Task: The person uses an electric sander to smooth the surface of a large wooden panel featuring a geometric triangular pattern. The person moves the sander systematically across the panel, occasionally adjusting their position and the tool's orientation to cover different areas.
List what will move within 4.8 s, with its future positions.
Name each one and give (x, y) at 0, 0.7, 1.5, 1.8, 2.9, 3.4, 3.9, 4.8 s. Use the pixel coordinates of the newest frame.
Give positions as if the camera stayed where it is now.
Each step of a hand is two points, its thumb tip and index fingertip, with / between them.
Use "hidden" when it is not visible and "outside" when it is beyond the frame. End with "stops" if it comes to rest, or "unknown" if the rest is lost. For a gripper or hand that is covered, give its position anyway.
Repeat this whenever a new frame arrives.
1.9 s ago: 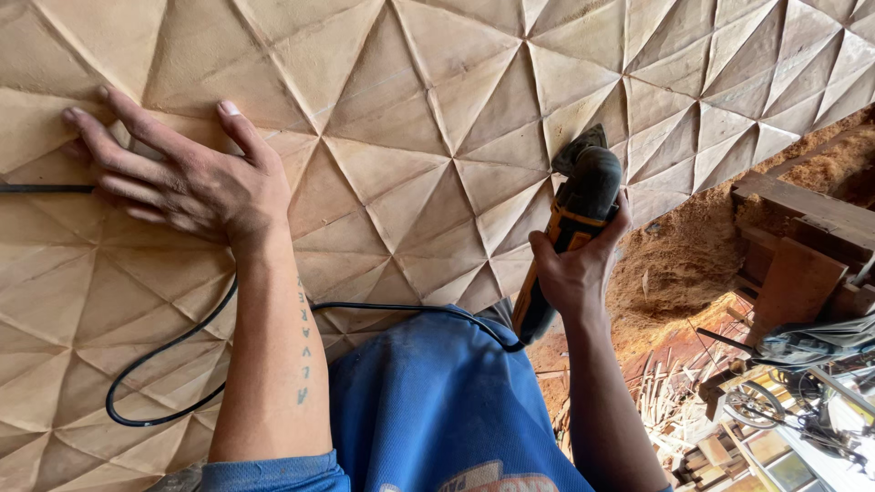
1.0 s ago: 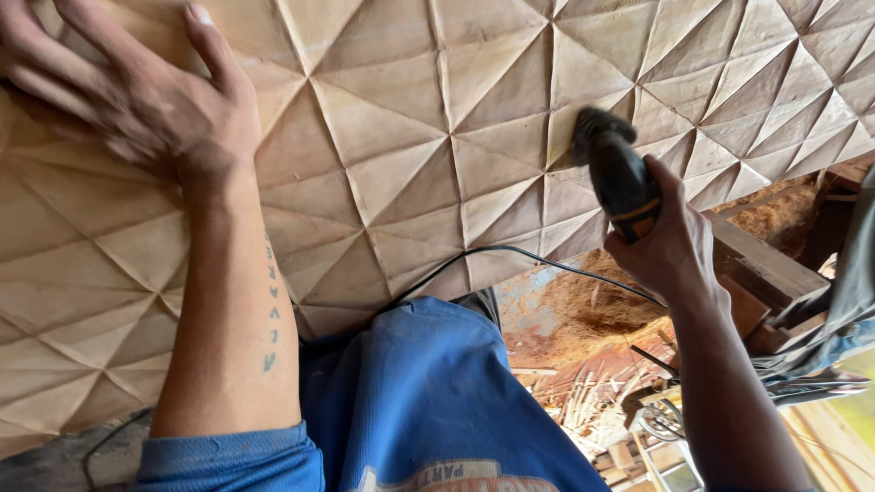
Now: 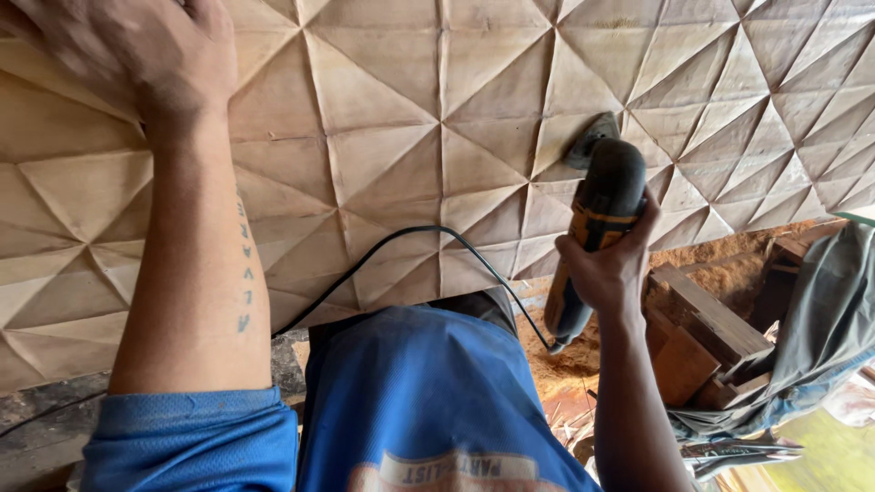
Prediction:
orange and black corded electric sander: (596, 232) (560, 230) (538, 245) (598, 227) (589, 239) (561, 240) (567, 231) (556, 199)
right hand: (564, 236)/(635, 183) (526, 229)/(596, 200) (512, 229)/(581, 220) (569, 214)/(662, 196) (558, 239)/(624, 205) (534, 233)/(597, 213) (538, 220)/(603, 204) (536, 181)/(591, 182)

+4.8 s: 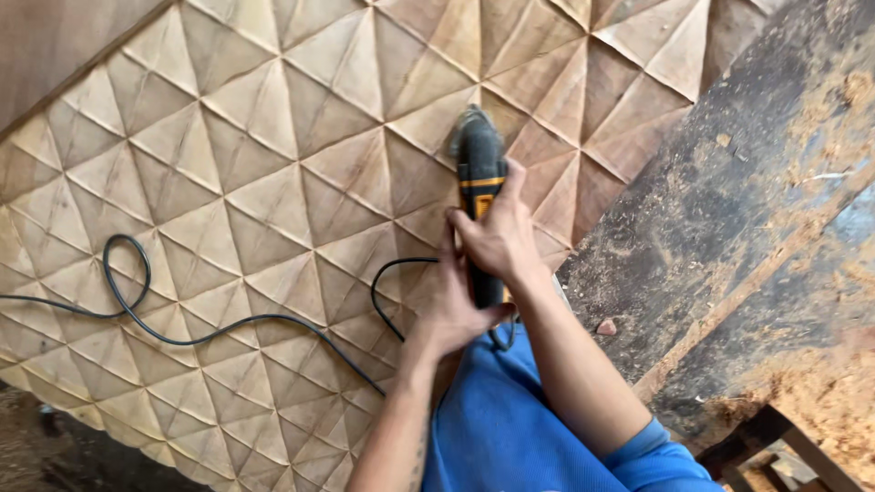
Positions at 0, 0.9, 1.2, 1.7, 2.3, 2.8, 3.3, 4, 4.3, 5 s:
orange and black corded electric sander: (481, 202) (485, 192) (489, 190) (516, 177) (518, 174) (523, 183) (523, 174) (671, 55) outside (497, 10)
left hand: (498, 288)/(436, 223) (538, 249)/(515, 215) (552, 241)/(524, 208) (601, 243)/(567, 211) (607, 235)/(569, 204) (610, 238)/(573, 206) (603, 244)/(548, 211) (740, 196)/(641, 121) (655, 129)/(607, 127) (644, 121)/(630, 125)
right hand: (454, 209)/(509, 159) (471, 213)/(505, 195) (483, 211)/(515, 185) (516, 211)/(539, 174) (520, 203)/(540, 168) (521, 205)/(542, 171) (516, 202)/(537, 169) (643, 104)/(643, 64) outside outside/(472, 16)

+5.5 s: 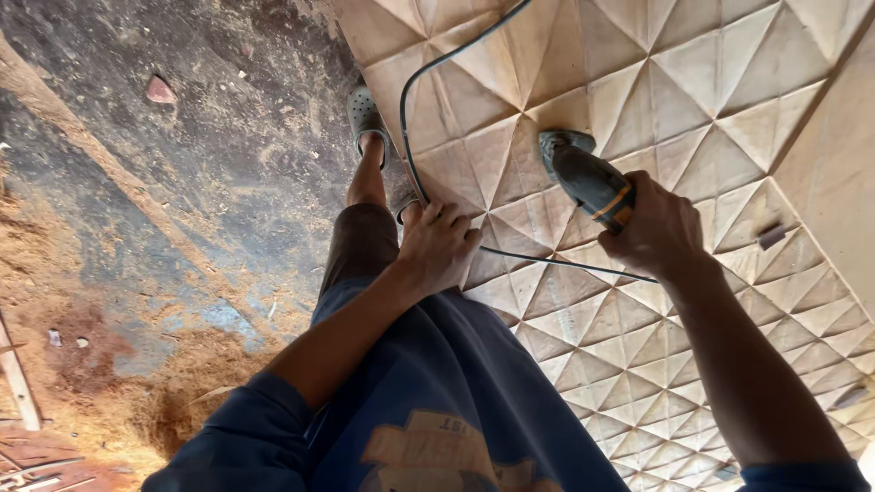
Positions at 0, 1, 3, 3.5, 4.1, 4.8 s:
orange and black corded electric sander: (615, 202) (616, 196) hidden hidden (609, 166) (606, 181)
left hand: (470, 249)/(470, 238) (473, 248)/(475, 225) (478, 218)/(475, 216) (478, 217)/(472, 214) (469, 243)/(473, 218) (473, 250)/(483, 216)

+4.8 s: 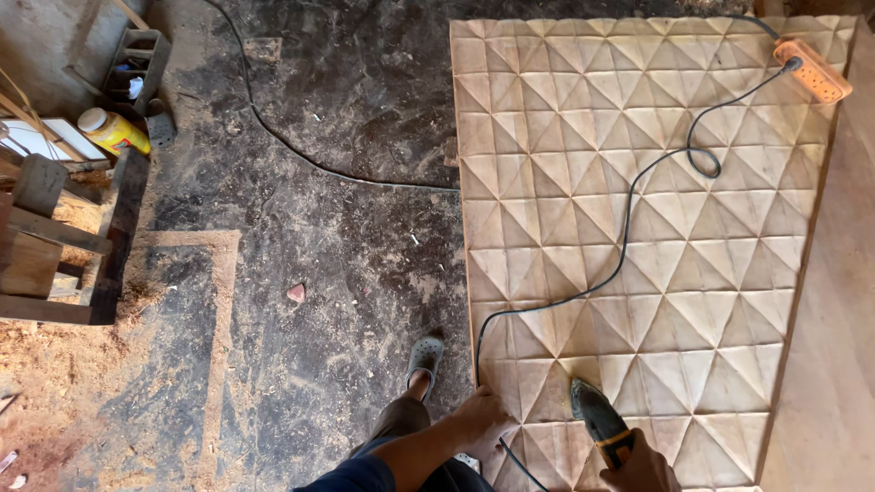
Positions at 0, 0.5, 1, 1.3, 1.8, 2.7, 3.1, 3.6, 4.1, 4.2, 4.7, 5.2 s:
orange and black corded electric sander: (615, 440) (617, 431) (617, 421) (623, 420) (619, 437) (620, 431) outside outside outside outside outside (519, 402)
left hand: (499, 455)/(513, 428) (495, 444)/(512, 418) (500, 443)/(513, 418) (503, 442)/(513, 416) (501, 445)/(512, 418) (499, 444)/(513, 414) (510, 415)/(514, 393) outside (542, 425)/(580, 411) (536, 434)/(573, 423) (539, 413)/(566, 403) (462, 362)/(527, 370)
right hand: (606, 469)/(628, 437) (604, 462)/(631, 436) (615, 453)/(629, 419) (619, 451)/(633, 417) (610, 461)/(627, 427) (611, 459)/(628, 425) outside outside outside outside outside (514, 376)/(524, 405)

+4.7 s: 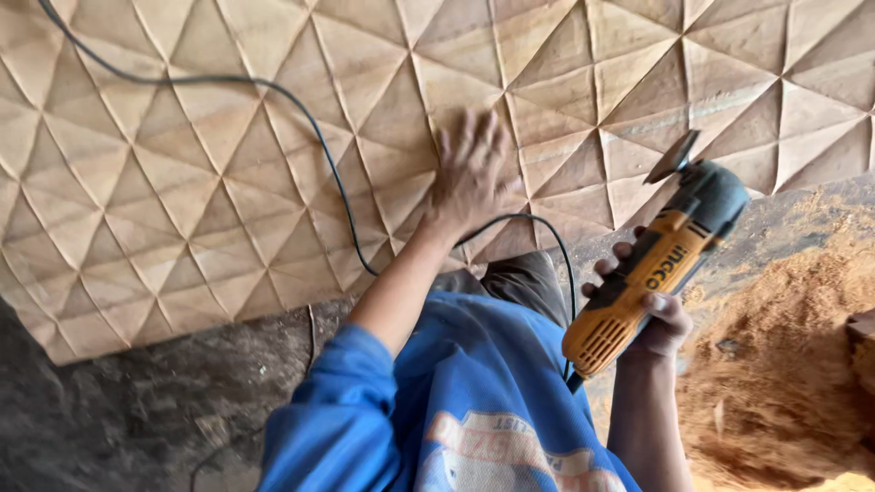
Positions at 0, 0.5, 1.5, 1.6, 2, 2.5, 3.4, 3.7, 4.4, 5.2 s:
orange and black corded electric sander: (656, 267) (517, 232) (457, 185) (458, 188) (454, 182) (445, 185) (455, 199) (454, 194) (448, 204) (529, 298)
left hand: (524, 183)/(507, 141) (483, 315)/(475, 215) (408, 262)/(427, 169) (407, 260)/(427, 171) (402, 254)/(427, 169) (393, 260)/(419, 176) (443, 277)/(444, 212) (451, 280)/(454, 217) (438, 281)/(439, 216) (464, 327)/(480, 256)
right hand: (650, 304)/(640, 233) (486, 244)/(519, 219) (441, 190)/(459, 180) (441, 189)/(460, 181) (439, 181)/(461, 176) (427, 184)/(448, 183) (432, 197)/(474, 191) (432, 198)/(474, 193) (426, 206)/(466, 200) (508, 298)/(523, 278)

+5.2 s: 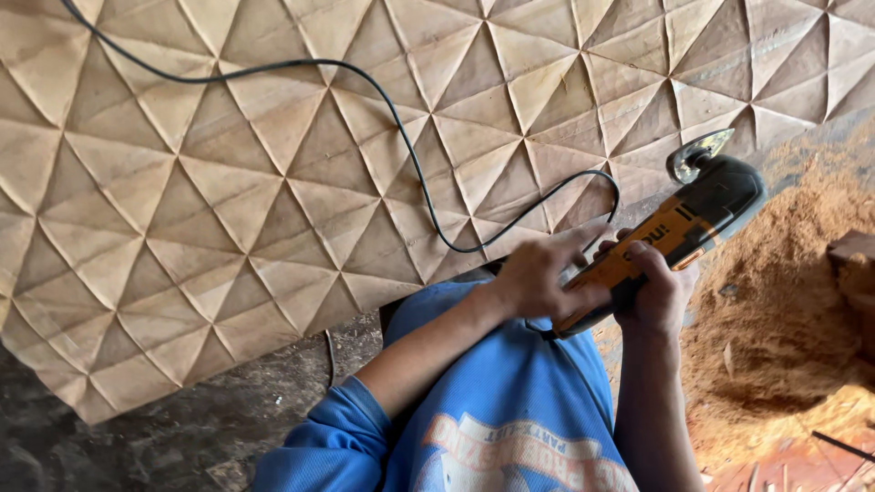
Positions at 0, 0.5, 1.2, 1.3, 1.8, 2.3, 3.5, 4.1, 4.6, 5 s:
orange and black corded electric sander: (663, 243) (773, 129) (790, 116) (770, 126) (787, 40) (655, 133) (614, 175) (611, 180) (616, 169) (627, 162)
left hand: (598, 287)/(596, 214) (503, 230)/(488, 200) (431, 283)/(428, 279) (499, 239)/(498, 234) (868, 132)/(688, 116) (772, 139)/(625, 156) (700, 218)/(605, 188) (698, 225)/(604, 193) (712, 202)/(610, 182) (728, 188)/(628, 176)
right hand: (639, 249)/(642, 228) (765, 146)/(745, 120) (847, 133)/(752, 95) (828, 154)/(729, 115) (816, 110)/(746, 67) (655, 130)/(632, 133) (609, 183)/(602, 172) (600, 196)/(599, 180) (606, 180)/(608, 165) (610, 172)/(611, 155)

